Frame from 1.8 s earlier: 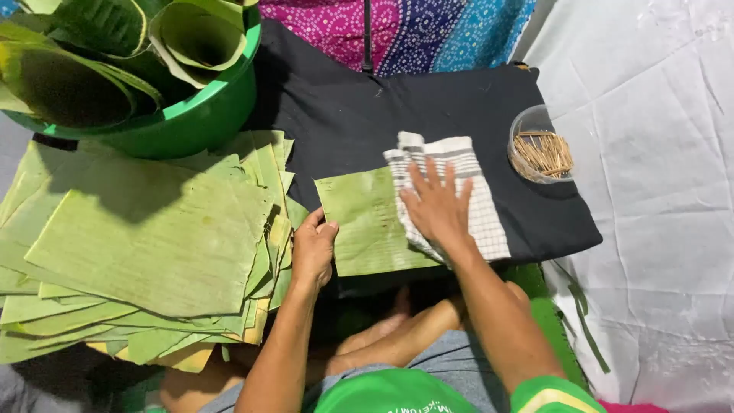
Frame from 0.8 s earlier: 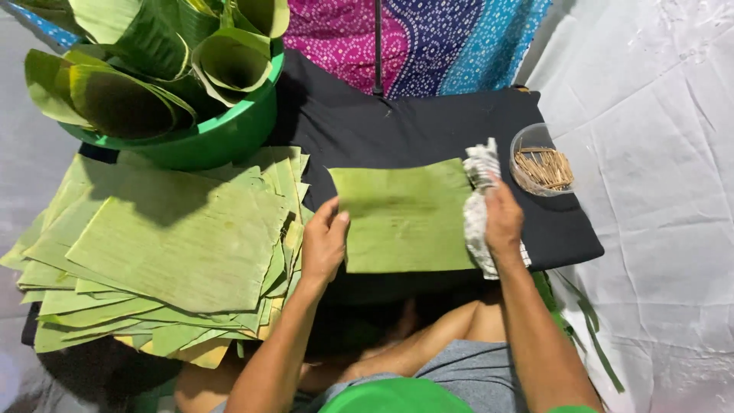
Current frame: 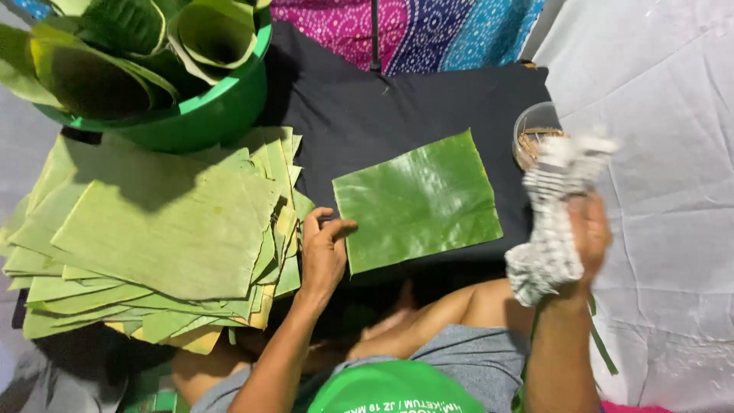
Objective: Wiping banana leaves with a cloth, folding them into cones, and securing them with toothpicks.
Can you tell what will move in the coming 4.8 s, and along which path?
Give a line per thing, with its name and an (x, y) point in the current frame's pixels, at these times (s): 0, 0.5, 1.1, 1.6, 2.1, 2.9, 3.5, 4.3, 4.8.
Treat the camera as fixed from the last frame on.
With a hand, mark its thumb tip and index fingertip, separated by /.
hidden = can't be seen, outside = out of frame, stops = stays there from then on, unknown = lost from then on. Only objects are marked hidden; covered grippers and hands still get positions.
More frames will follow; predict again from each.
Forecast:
green banana leaf piece: (419, 202) (442, 203) (432, 209) (409, 219) (419, 214) (407, 213) (398, 217) (418, 225) (418, 232)
white checkered cloth: (554, 216) (396, 222) (421, 211) (466, 190) (496, 212) (547, 202) (459, 192) (501, 194) (501, 194)
left hand: (343, 234)/(355, 227) (351, 245)/(338, 201) (361, 243)/(349, 216) (359, 243)/(345, 217) (360, 217)/(337, 193) (359, 275)/(375, 262) (364, 276)/(375, 272) (321, 168)/(306, 152) (334, 202)/(319, 172)
right hand: (573, 208)/(570, 183) (359, 227)/(352, 207) (377, 214)/(384, 191) (424, 184)/(435, 162) (474, 201)/(468, 184) (563, 185)/(566, 171) (435, 183)/(425, 164) (578, 223)/(507, 189) (490, 230)/(483, 217)

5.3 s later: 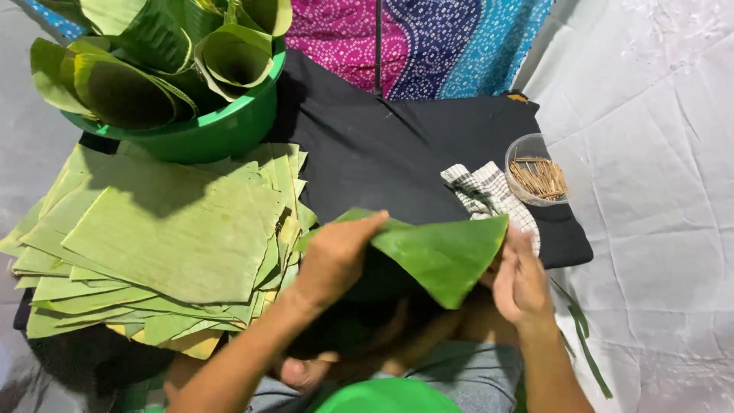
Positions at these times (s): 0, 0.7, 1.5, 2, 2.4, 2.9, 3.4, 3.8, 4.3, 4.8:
green banana leaf piece: (419, 249) (405, 236) (407, 225) (393, 230) (395, 230) (397, 230) (394, 233) (394, 235) (390, 233) (403, 153)
left hand: (364, 229)/(389, 215) (405, 228)/(405, 208) (400, 219)/(390, 201) (384, 174)/(384, 178) (387, 212)/(413, 185) (382, 209)/(404, 196) (375, 217)/(397, 198) (370, 223)/(394, 197) (367, 221)/(392, 202) (372, 183)/(375, 169)
right hand: (528, 234)/(495, 218) (460, 252)/(460, 239) (456, 227)/(457, 193) (455, 238)/(426, 219) (438, 239)/(419, 228) (471, 256)/(451, 225) (465, 253)/(446, 236) (453, 258)/(435, 251) (444, 253)/(434, 252) (471, 253)/(486, 226)

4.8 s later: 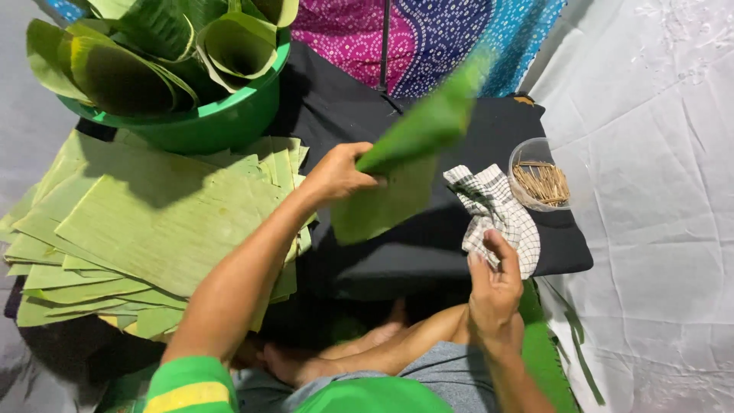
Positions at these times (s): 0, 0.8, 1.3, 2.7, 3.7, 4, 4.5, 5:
green banana leaf piece: (407, 155) (378, 195) (380, 186) (381, 211) (378, 215) (389, 206) (382, 209) (378, 194)
left hand: (375, 184)/(378, 170) (389, 222)/(360, 198) (386, 216)/(371, 201) (380, 187)/(364, 186) (376, 198)/(367, 194) (363, 183)/(330, 161) (373, 229)/(385, 191) (399, 225)/(374, 188)
right hand: (473, 258)/(489, 232) (393, 258)/(412, 213) (370, 266)/(385, 221) (404, 248)/(391, 232) (395, 250)/(416, 214) (408, 240)/(420, 218) (393, 257)/(406, 227) (415, 235)/(417, 219)

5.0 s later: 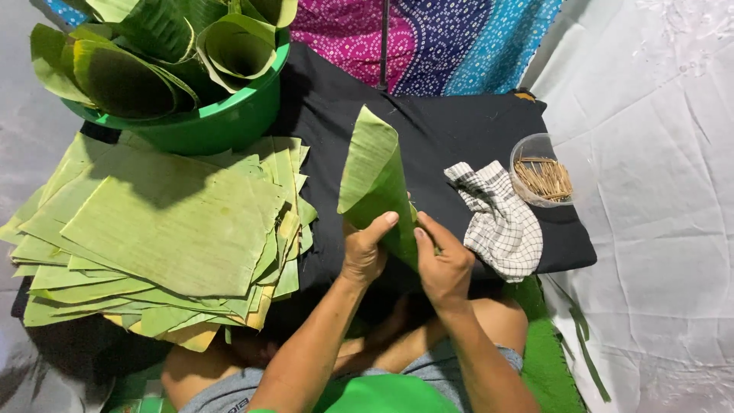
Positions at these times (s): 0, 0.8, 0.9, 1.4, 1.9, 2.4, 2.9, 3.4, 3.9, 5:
green banana leaf piece: (380, 189) (363, 191) (363, 195) (359, 196) (381, 197) (385, 214) (382, 220) (382, 218) (384, 210) (379, 215)
left hand: (401, 220)/(376, 183) (376, 197)/(354, 186) (372, 194)/(352, 185) (368, 193)/(354, 189) (381, 199)/(331, 171) (383, 218)/(358, 173) (383, 214)/(352, 182) (379, 208)/(350, 178) (395, 200)/(373, 150) (383, 207)/(357, 175)
right hand: (417, 230)/(419, 214) (403, 261)/(401, 230) (410, 253)/(402, 234) (391, 257)/(386, 239) (407, 248)/(413, 231) (407, 249)/(409, 239) (408, 242)/(409, 237) (411, 245)/(408, 236) (401, 248)/(409, 217) (405, 245)/(400, 231)

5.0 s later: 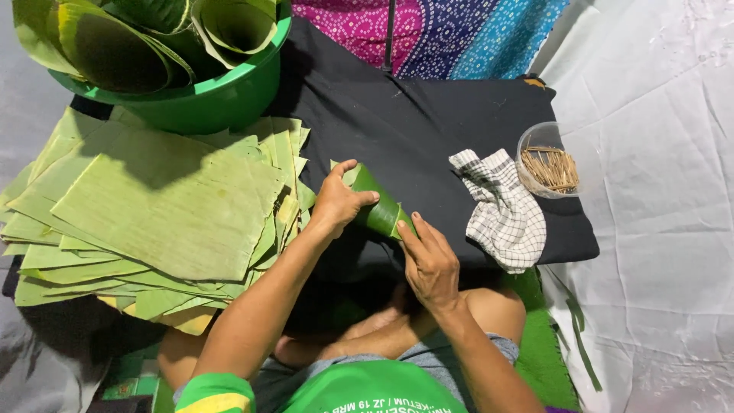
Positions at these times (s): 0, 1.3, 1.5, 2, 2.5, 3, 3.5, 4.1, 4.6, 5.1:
green banana leaf piece: (377, 205) (380, 188) (384, 187) (390, 188) (405, 190) (413, 190) (436, 181) (448, 172) (404, 169) (343, 203)
wooden toothpick: hidden hidden hidden hidden hidden hidden hidden hidden (424, 235) (378, 258)
left hand: (382, 198)/(356, 164) (387, 219)/(367, 188) (388, 218)/(370, 189) (398, 231)/(382, 197) (410, 234)/(394, 201) (414, 237)/(405, 204) (437, 226)/(425, 194) (455, 215)/(431, 184) (419, 221)/(380, 181) (347, 244)/(331, 164)
right hand: (403, 237)/(399, 222) (413, 233)/(418, 216) (396, 244)/(412, 218) (401, 248)/(416, 223) (456, 240)/(462, 227) (550, 175)/(546, 168) (545, 176)/(543, 176) (537, 180)/(538, 174) (427, 242)/(424, 236) (386, 266)/(381, 262)

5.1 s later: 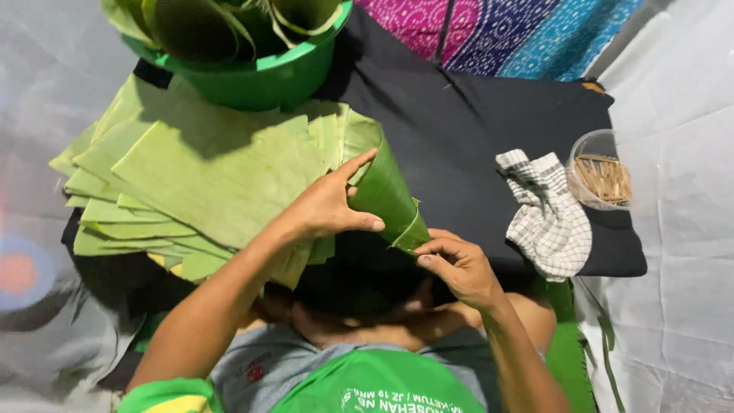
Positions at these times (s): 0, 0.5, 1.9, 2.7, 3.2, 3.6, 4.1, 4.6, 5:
green banana leaf piece: (384, 193) (374, 219) (400, 216) (402, 233) (407, 237) (409, 239) (404, 228) (412, 206) (421, 184)
wooden toothpick: (412, 252) (396, 258) (436, 237) (434, 247) (433, 246) (436, 249) (434, 256) (431, 250) (427, 226)
left hand: (385, 234)/(376, 152) (378, 233)/(379, 220) (420, 238)/(408, 220) (426, 249)/(411, 232) (422, 245)/(409, 235) (426, 248)/(414, 238) (426, 246)/(418, 228) (427, 194)/(423, 178) (407, 165)/(362, 137)
right hand: (419, 261)/(415, 256) (409, 266)/(404, 262) (447, 254)/(444, 240) (444, 259)/(440, 242) (438, 257)/(437, 245) (438, 259)/(439, 250) (451, 247)/(476, 218) (430, 268)/(438, 227) (426, 251)/(435, 226)

